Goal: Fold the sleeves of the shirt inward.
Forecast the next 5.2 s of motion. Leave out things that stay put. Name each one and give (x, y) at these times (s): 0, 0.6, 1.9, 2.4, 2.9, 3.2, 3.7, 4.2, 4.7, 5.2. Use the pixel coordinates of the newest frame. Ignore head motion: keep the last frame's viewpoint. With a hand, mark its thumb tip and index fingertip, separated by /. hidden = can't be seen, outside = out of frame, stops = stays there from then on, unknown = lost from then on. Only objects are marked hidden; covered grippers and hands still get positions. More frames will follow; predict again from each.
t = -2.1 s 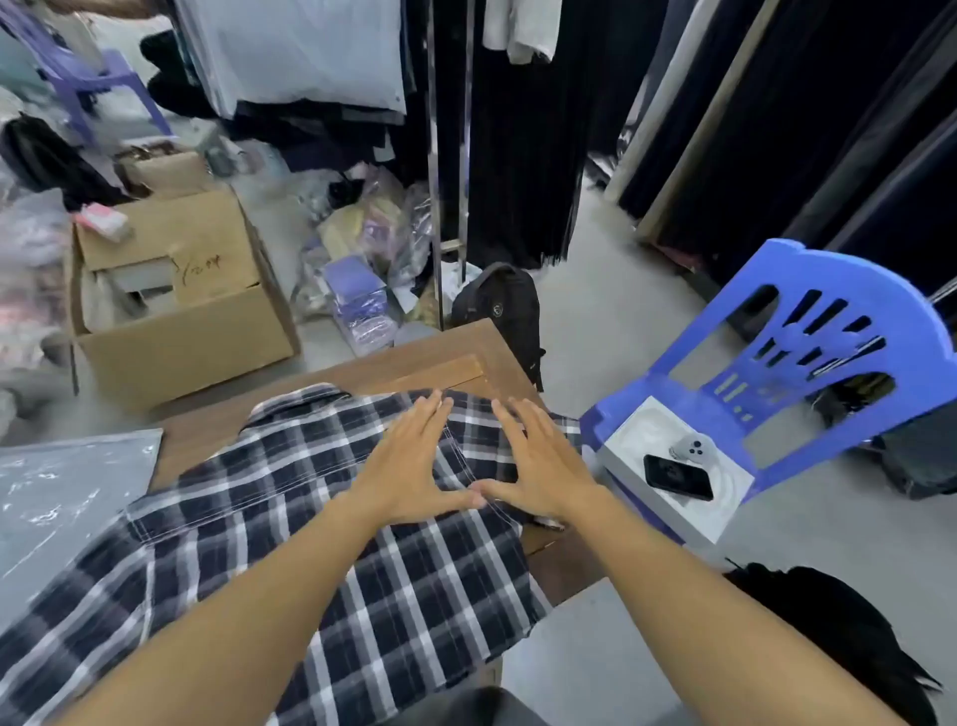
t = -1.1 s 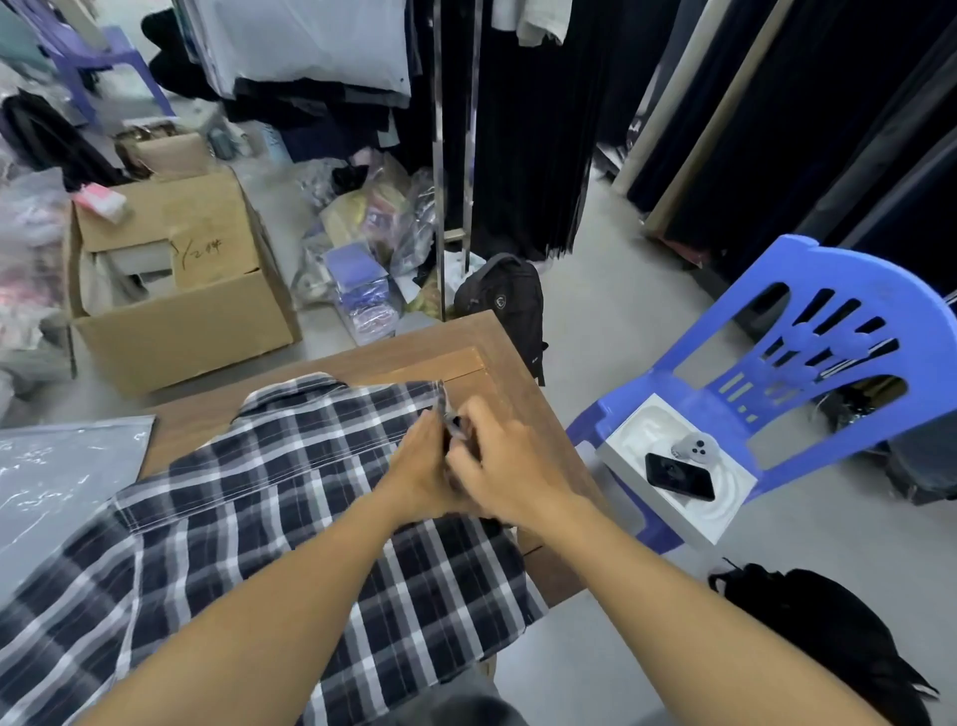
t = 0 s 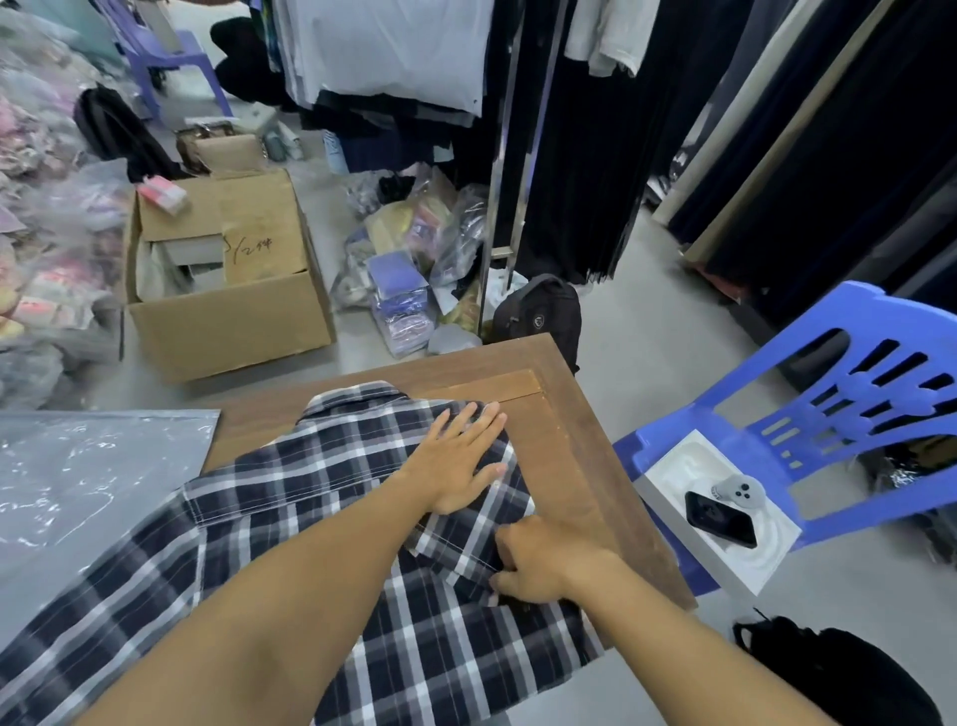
dark plaid short-sleeved shirt: (389, 599) (363, 577) (331, 572) (328, 585) (382, 577) (375, 582) (380, 582) (385, 588) (379, 586) (388, 583)
left hand: (503, 462)/(500, 413) (220, 468)/(210, 477) (37, 601)/(18, 618) (251, 534)/(232, 539) (282, 522)/(296, 517) (220, 687)/(199, 656) (194, 686)/(185, 664) (262, 637)/(228, 615) (298, 597)/(248, 449) (315, 517)/(279, 455)
right hand: (491, 571)/(508, 557) (493, 424)/(489, 426) (228, 446)/(202, 451) (231, 438)/(219, 443) (274, 471)/(307, 466) (320, 543)/(338, 509) (360, 517)/(341, 499) (375, 526)/(336, 501) (368, 513)/(330, 489) (371, 468)/(363, 461)

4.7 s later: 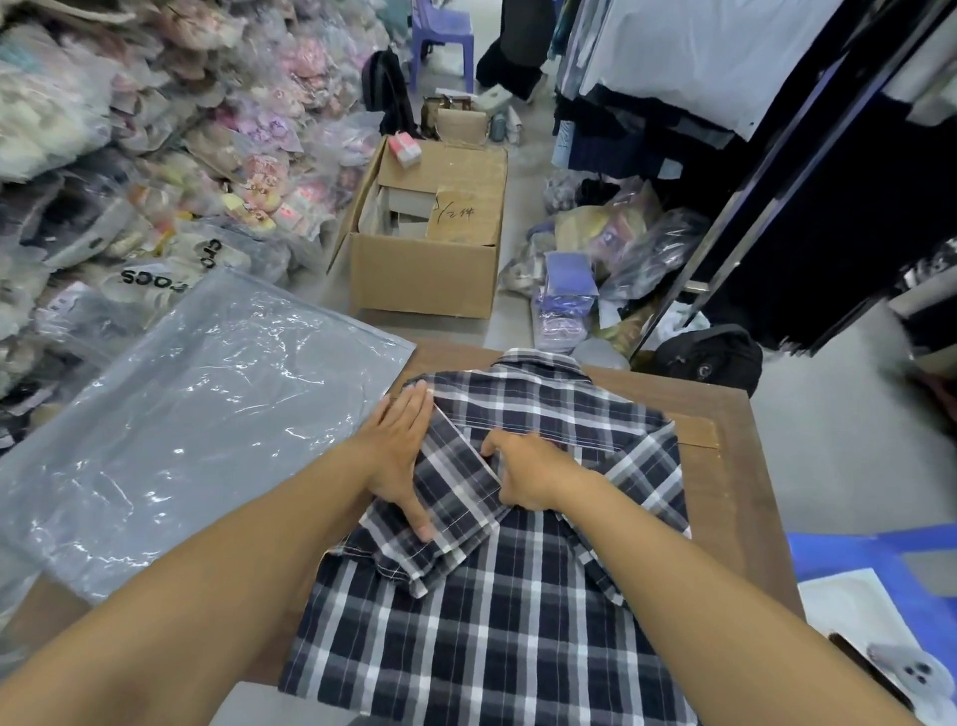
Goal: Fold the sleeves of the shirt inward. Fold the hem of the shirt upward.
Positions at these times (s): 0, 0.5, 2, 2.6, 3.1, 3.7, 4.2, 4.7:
dark plaid short-sleeved shirt: (501, 561) (512, 563) (531, 474) (513, 540) (522, 482) (525, 451) (524, 459) (523, 462)
left hand: (435, 535)/(432, 388) (473, 473)/(453, 404) (421, 324)/(412, 300) (389, 423)/(368, 436) (408, 327)/(409, 332) (416, 371)/(396, 380) (426, 360)/(428, 363) (429, 415)/(427, 423)
right hand: (511, 490)/(483, 453) (531, 451)/(525, 441) (719, 394)/(736, 377) (684, 476)/(685, 485) (671, 393)/(686, 400) (640, 447)/(657, 448) (661, 438)/(672, 438) (653, 484)/(649, 474)

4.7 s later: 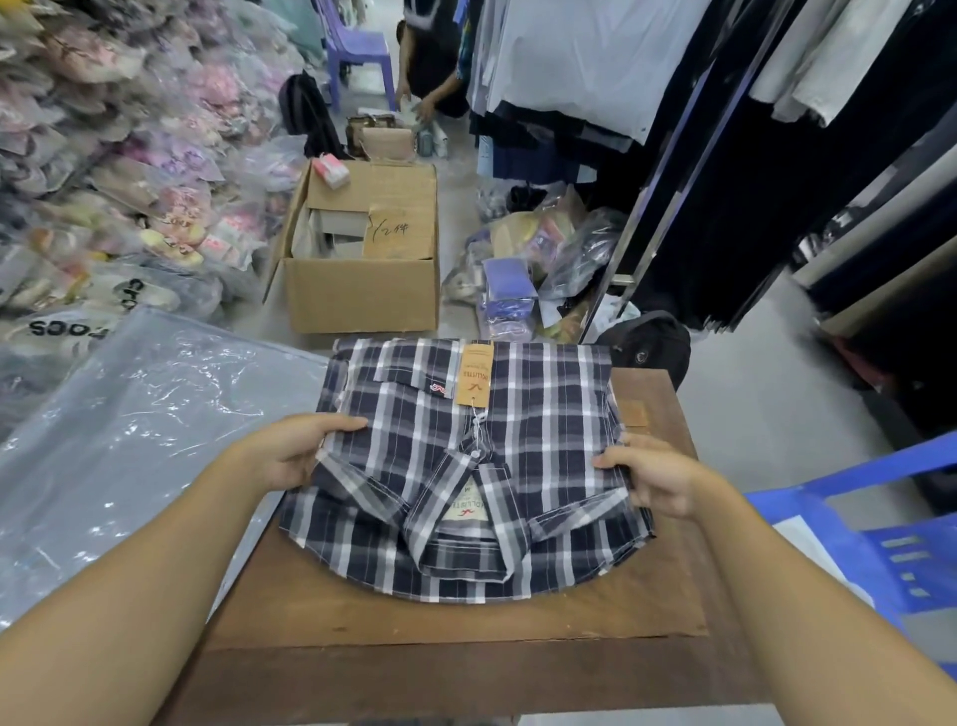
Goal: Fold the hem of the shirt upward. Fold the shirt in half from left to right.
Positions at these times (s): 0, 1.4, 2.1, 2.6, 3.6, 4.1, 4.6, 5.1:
dark plaid short-sleeved shirt: (470, 464) (474, 480) (477, 448) (487, 468) (476, 546) (412, 481) (406, 500) (426, 490)
left hand: (371, 431)/(372, 439) (349, 404)/(327, 431) (437, 398)/(410, 345) (482, 473)/(479, 382) (529, 546)/(518, 424) (344, 422)/(356, 453) (349, 439)/(353, 445) (429, 418)/(419, 373)
right hand: (591, 467)/(588, 458) (599, 399)/(613, 431) (520, 392)/(541, 354) (576, 395)/(605, 379) (510, 440)/(523, 413) (357, 462)/(388, 426) (433, 398)/(429, 394) (447, 412)/(455, 377)

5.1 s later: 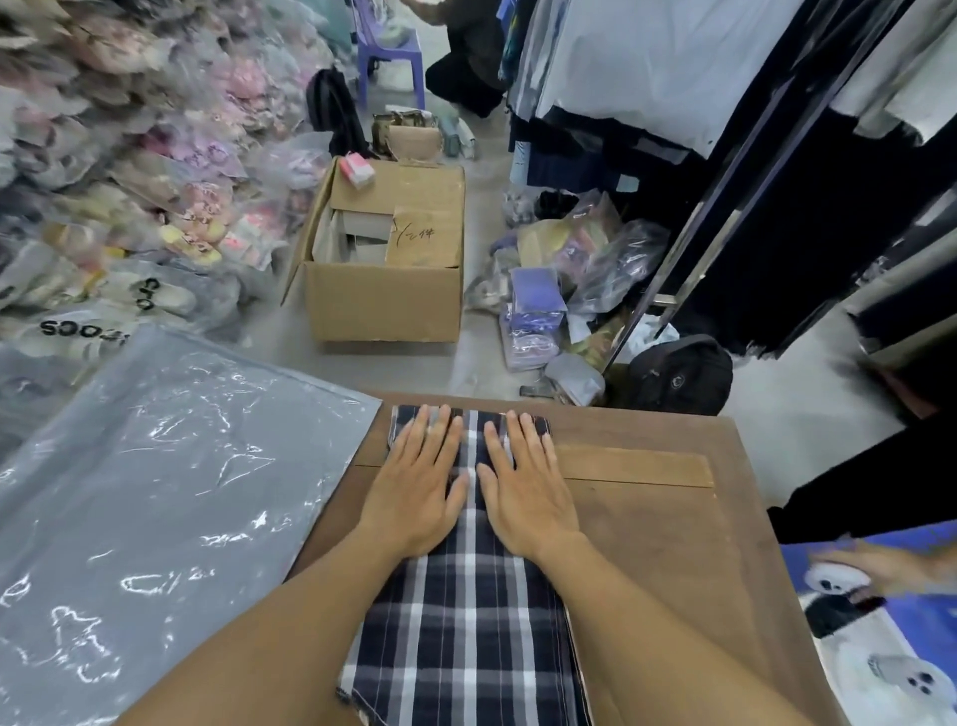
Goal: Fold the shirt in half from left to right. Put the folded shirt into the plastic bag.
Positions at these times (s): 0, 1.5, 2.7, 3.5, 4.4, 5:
dark plaid short-sleeved shirt: (467, 576) (545, 581) (648, 541) stops
translucent gray plastic bag: (157, 501) (157, 501) (103, 538) (114, 581) (142, 551) (242, 458)
left hand: (464, 469)/(453, 415) (438, 478)/(423, 476) (324, 415)/(302, 399) (338, 440)/(336, 463) (357, 425)/(353, 432) (237, 343)/(243, 357)
right hand: (484, 463)/(493, 420) (598, 532)/(592, 501) (403, 437)/(393, 431) (346, 456)/(338, 471) (356, 445)/(363, 439) (399, 472)/(417, 475)

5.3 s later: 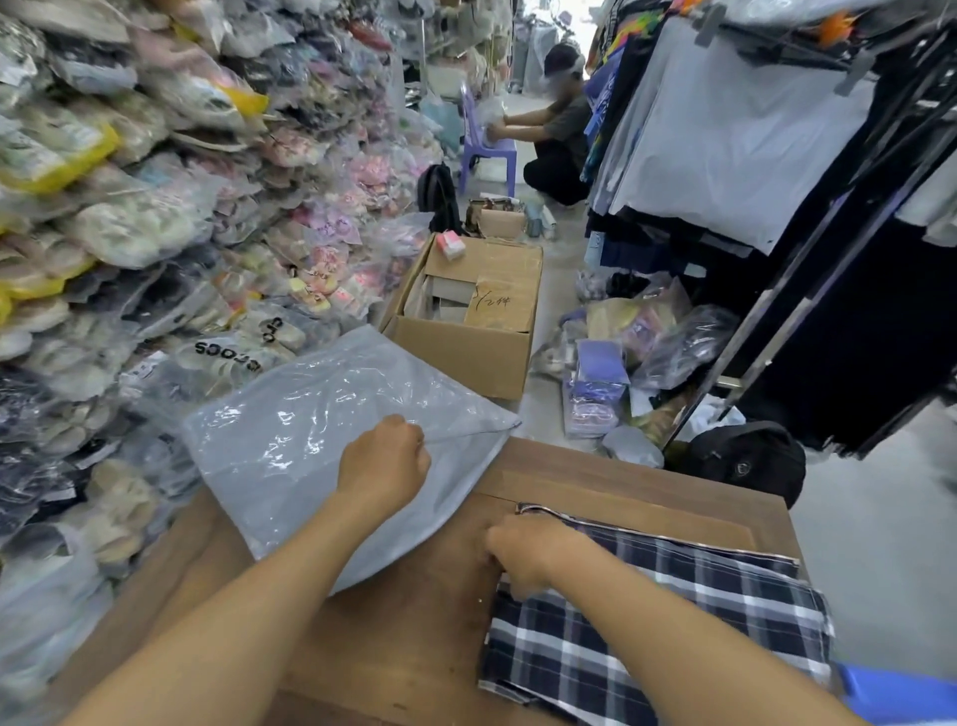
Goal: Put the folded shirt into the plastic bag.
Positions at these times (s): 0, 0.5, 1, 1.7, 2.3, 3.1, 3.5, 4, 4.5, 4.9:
dark plaid short-sleeved shirt: (680, 606) (664, 607) (584, 564) (561, 591) (546, 585) (473, 566) (371, 502) (361, 504) (596, 528) (596, 528)
translucent gray plastic bag: (336, 442) (342, 450) (320, 473) (314, 491) (313, 493) (312, 497) (348, 519) (365, 528) (424, 537) (493, 554)
left hand: (414, 442)/(411, 451) (426, 470)/(426, 481) (431, 494)/(424, 509) (459, 512)/(462, 513) (470, 506)/(470, 503) (471, 502)/(473, 497) (491, 503)/(496, 496) (528, 507)/(526, 498) (603, 549)/(591, 547) (625, 442)/(621, 455)
right hand: (522, 582)/(502, 559) (498, 567)/(491, 555) (467, 513)/(450, 490) (667, 557)/(701, 549) (631, 567)/(654, 558) (549, 558)/(551, 546) (468, 515)/(474, 518) (500, 519)/(491, 523) (608, 468)/(605, 487) (617, 457)/(610, 472)

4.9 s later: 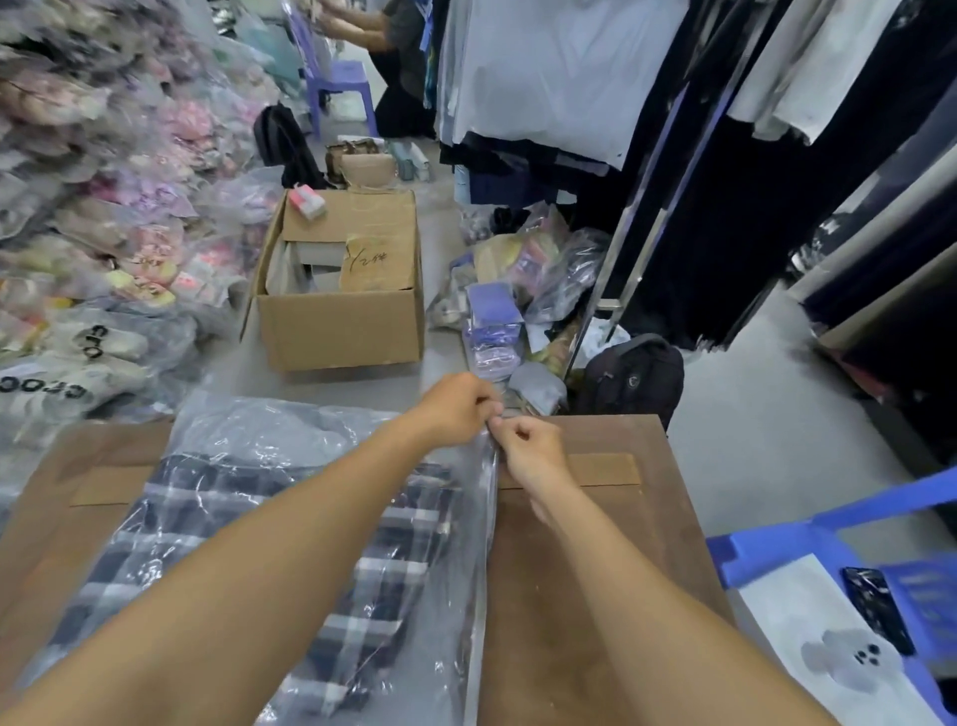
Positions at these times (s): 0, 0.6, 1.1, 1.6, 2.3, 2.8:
dark plaid short-sleeved shirt: (336, 584) (336, 584) (336, 584) (336, 584) (403, 572) (321, 588)
translucent gray plastic bag: (336, 591) (348, 590) (376, 555) (396, 564) (418, 561) (391, 569)
left hand: (495, 402)/(494, 415) (480, 370)/(476, 382) (466, 309)/(468, 320) (487, 339)/(493, 349) (404, 541)/(374, 444) (373, 521)/(336, 431)
right hand: (491, 419)/(485, 438) (487, 434)/(490, 456) (531, 565)/(540, 573) (552, 719)/(550, 722) (548, 494)/(572, 459) (438, 498)/(462, 439)

